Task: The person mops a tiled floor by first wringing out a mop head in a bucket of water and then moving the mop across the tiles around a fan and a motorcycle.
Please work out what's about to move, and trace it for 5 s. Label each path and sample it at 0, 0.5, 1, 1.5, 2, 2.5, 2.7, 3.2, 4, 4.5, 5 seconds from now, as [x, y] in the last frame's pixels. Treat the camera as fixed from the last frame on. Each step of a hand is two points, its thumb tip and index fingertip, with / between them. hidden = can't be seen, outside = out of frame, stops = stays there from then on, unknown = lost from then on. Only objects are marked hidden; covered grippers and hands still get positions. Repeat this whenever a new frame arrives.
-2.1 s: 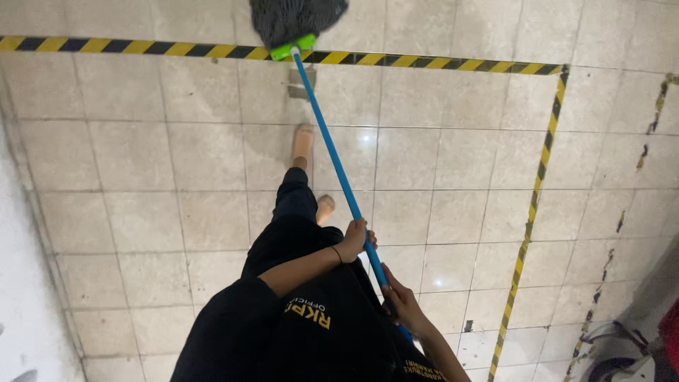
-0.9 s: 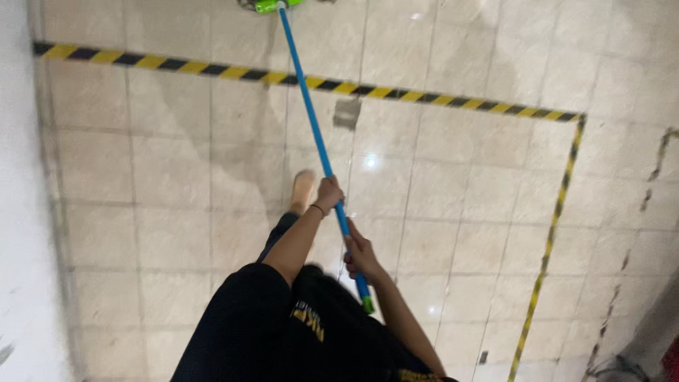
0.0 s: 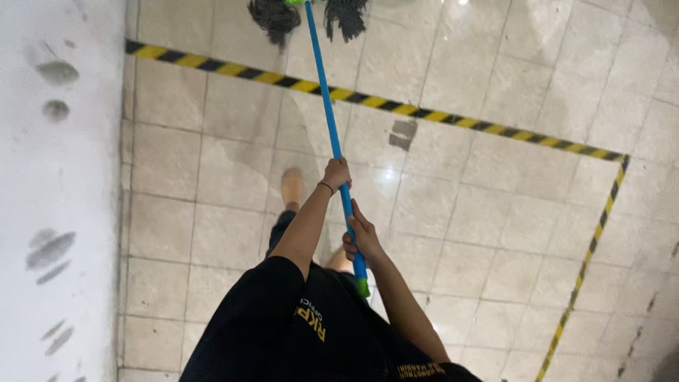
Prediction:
mop with blue handle and gray string head: [332, 127] [303, 114] [266, 196] [226, 136] [185, 73] [147, 170] [128, 186] [87, 97] outside outside [103, 43]
left hand: [346, 155]/[347, 171] [314, 135]/[315, 149] [298, 249]/[300, 260] [259, 170]/[262, 186] [219, 98]/[224, 114] [196, 214]/[199, 223] [177, 214]/[184, 223] [135, 134]/[143, 139] outside [135, 32]/[141, 37] [131, 115]/[154, 118]
right hand: [350, 216]/[354, 199] [306, 190]/[312, 175] [295, 334]/[301, 309] [234, 237]/[245, 217] [176, 146]/[192, 133] [142, 297]/[161, 270] [131, 296]/[146, 272] [98, 189]/[90, 219] outside [84, 54]/[100, 68] [87, 160]/[106, 139]

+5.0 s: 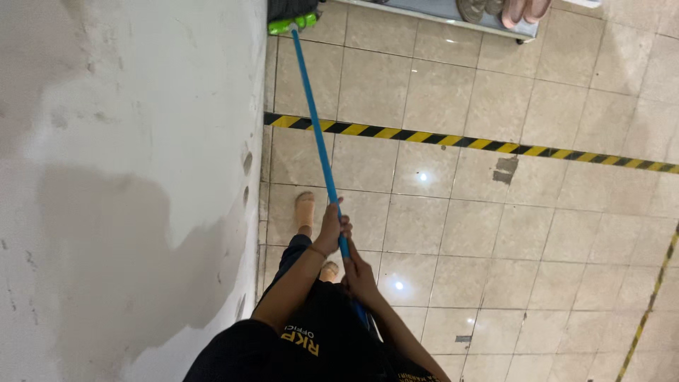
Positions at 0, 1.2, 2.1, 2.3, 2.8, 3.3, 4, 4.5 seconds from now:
mop with blue handle and gray string head: [321, 146] [334, 167] [345, 248] [365, 226] [413, 251] [425, 282] [548, 361] [477, 331]
left hand: [334, 201]/[342, 198] [339, 184]/[350, 191] [355, 246]/[354, 245] [372, 222]/[359, 211] [433, 261]/[421, 262] [407, 265]/[407, 261] [531, 337]/[532, 328] [461, 304]/[451, 303]
right hand: [346, 258]/[348, 235] [356, 234]/[353, 220] [377, 322]/[371, 303] [422, 317]/[410, 294] [541, 375]/[517, 375] [514, 353]/[505, 360] outside outside

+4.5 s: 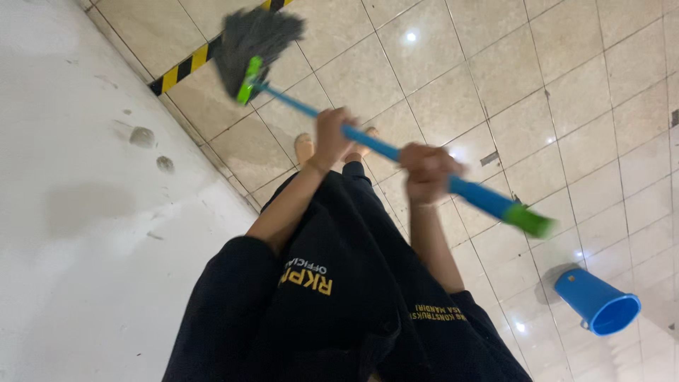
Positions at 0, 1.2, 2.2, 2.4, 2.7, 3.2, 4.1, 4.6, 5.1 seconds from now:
mop with blue handle and gray string head: [350, 133] [410, 99] [489, 17] [510, 1] outside outside outside outside outside
left hand: [359, 121]/[347, 127] [395, 110]/[399, 118] [467, 56]/[459, 59] [485, 43]/[477, 52] [493, 50]/[482, 62] outside outside/[572, 1] outside outside
right hand: [443, 163]/[430, 176] [379, 148]/[394, 140] [462, 75]/[451, 76] [483, 63]/[470, 65] [520, 63]/[511, 64] outside outside outside outside

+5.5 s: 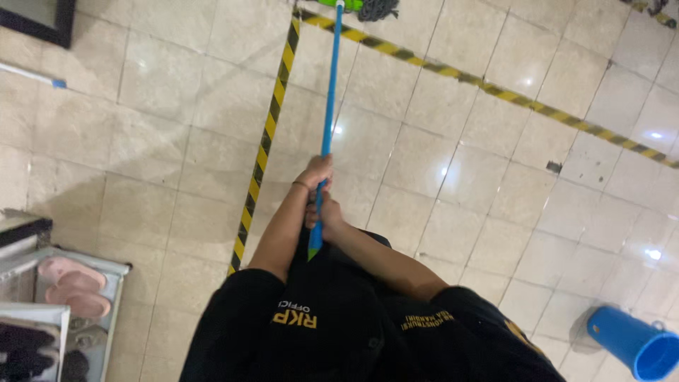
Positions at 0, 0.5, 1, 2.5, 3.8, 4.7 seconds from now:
mop with blue handle and gray string head: [329, 117] [352, 33] outside outside outside outside
left hand: [331, 156]/[330, 174] [353, 69]/[352, 87] outside/[381, 11] outside outside outside
right hand: [326, 190]/[313, 205] [348, 97]/[336, 102] [382, 8]/[370, 17] outside outside outside

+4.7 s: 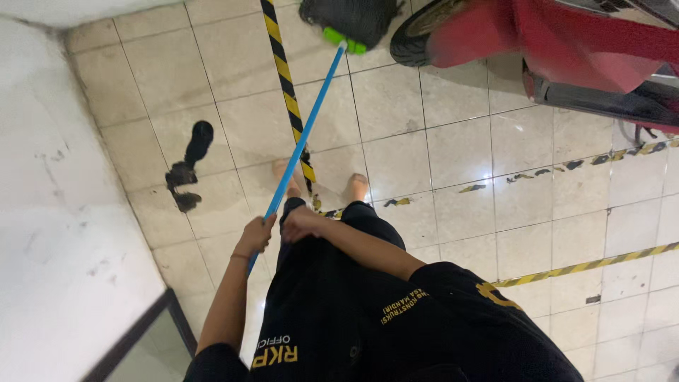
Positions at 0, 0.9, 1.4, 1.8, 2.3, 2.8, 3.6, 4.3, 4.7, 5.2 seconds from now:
mop with blue handle and gray string head: [304, 136] [339, 63] [331, 40] [339, 31] outside [410, 9] [256, 76] [427, 1] [416, 2] [287, 108]
left hand: [276, 214]/[270, 230] [298, 126]/[289, 130] [259, 145]/[247, 141] [277, 126]/[270, 118] [372, 55]/[367, 39] [348, 70]/[342, 78] [202, 157]/[195, 167] [364, 69]/[359, 75] [351, 74]/[342, 83] [268, 206]/[266, 218]
right hand: [280, 219]/[279, 232] [317, 87]/[307, 98] [294, 99]/[276, 108] [313, 83]/[295, 93] [397, 26]/[385, 34] [381, 45]/[363, 52] [234, 122]/[214, 131] [397, 41]/[377, 51] [384, 53]/[364, 64] [278, 159]/[268, 182]

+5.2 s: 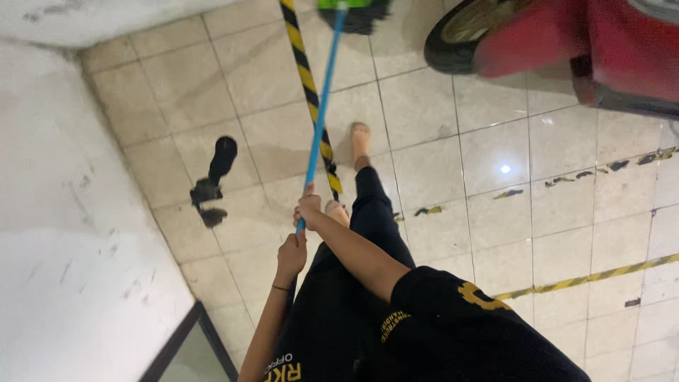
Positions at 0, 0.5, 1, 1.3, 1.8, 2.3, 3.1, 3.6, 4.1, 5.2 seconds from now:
mop with blue handle and gray string head: [319, 125] [293, 164] [384, 199] [403, 207] [421, 194] [418, 257] [464, 254] [481, 242] [498, 257] [522, 246]
left hand: [303, 230]/[302, 241] [329, 243]/[328, 254] [402, 267]/[395, 269] [413, 279]/[417, 284] [417, 220]/[426, 225] [431, 290]/[441, 296] [467, 277]/[473, 289] [470, 237]/[475, 248] [500, 323]/[501, 335] [522, 320]/[522, 333]
right hand: [310, 179]/[301, 204] [309, 201]/[310, 220] [389, 229]/[386, 243] [407, 249]/[402, 254] [423, 199]/[421, 192] [457, 353]/[454, 334] [496, 341]/[492, 323] [501, 298]/[497, 281] outside/[521, 366] [542, 378]/[538, 363]

